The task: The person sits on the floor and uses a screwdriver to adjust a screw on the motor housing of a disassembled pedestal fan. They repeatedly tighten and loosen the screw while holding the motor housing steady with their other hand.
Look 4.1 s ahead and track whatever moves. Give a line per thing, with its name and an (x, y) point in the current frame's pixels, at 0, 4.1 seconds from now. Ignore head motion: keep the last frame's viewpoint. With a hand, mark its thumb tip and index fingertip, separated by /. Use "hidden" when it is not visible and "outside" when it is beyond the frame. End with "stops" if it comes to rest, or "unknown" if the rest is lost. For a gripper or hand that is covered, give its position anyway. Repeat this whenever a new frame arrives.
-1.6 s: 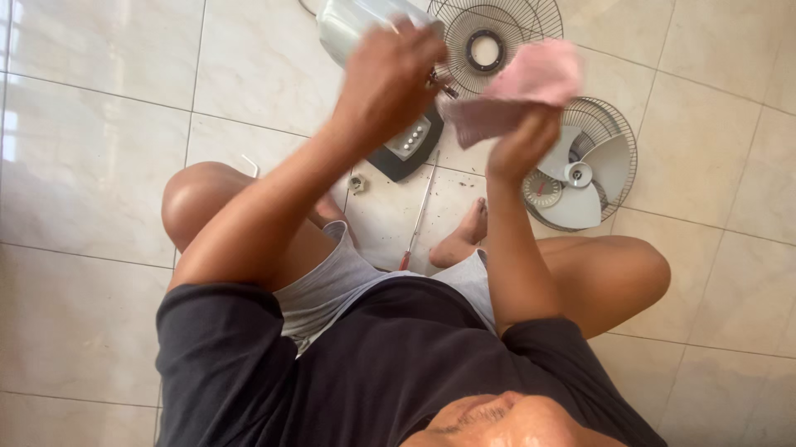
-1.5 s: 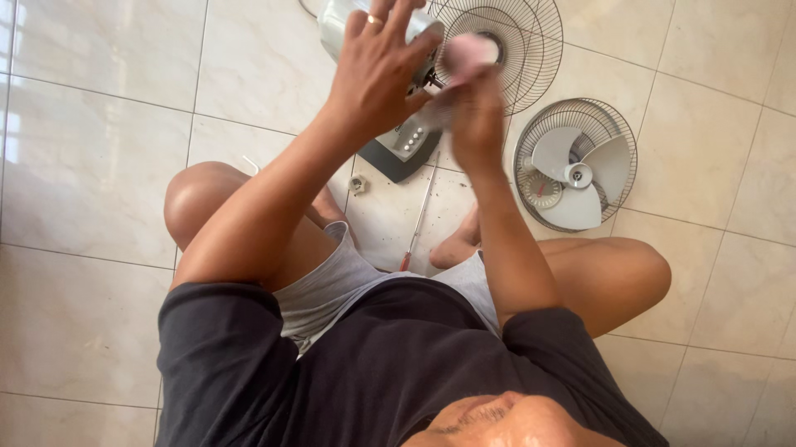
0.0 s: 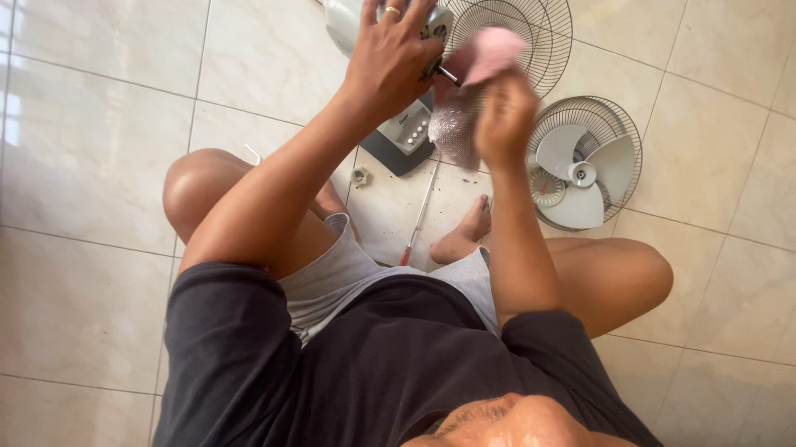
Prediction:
pink cleaning cloth: (470, 87) (528, 149)
grey fan body with motor housing: (396, 47) (424, 65)
left hand: (428, 74)/(428, 57) (413, 86)/(393, 1)
right hand: (493, 74)/(481, 77) (506, 80)/(498, 79)

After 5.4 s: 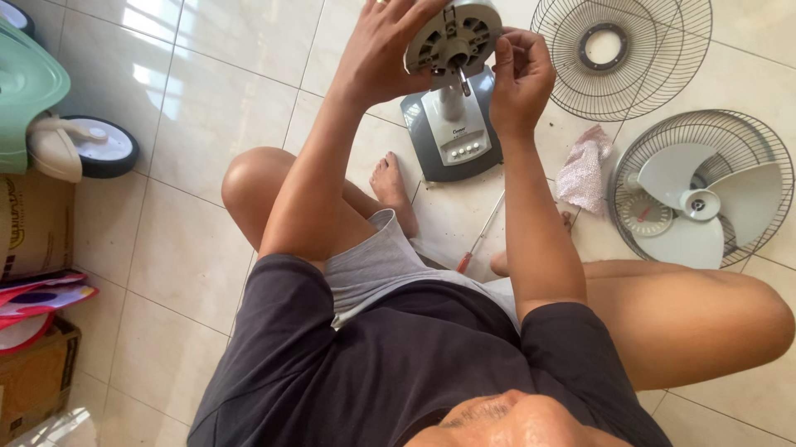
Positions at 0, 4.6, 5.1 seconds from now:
grey fan body with motor housing: (453, 60) hidden (417, 53)

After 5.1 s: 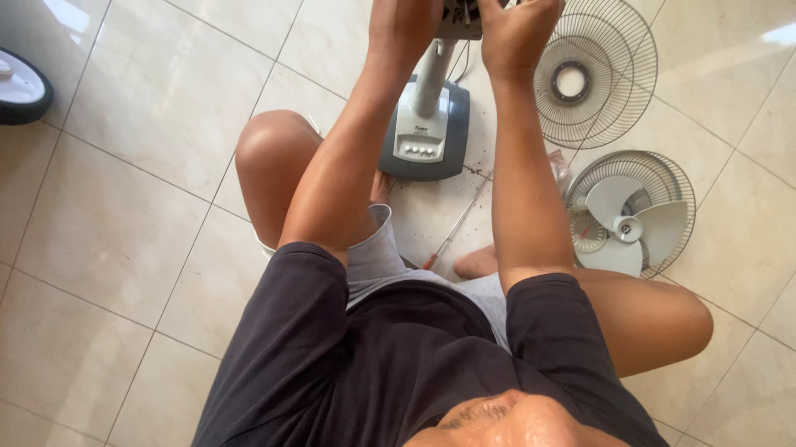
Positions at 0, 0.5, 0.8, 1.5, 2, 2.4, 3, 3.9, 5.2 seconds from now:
grey fan body with motor housing: (443, 43) (451, 40) (449, 42) (451, 41) (454, 40) (453, 41) (459, 37) stops
right hand: outside/(506, 0) outside outside outside outside outside stops

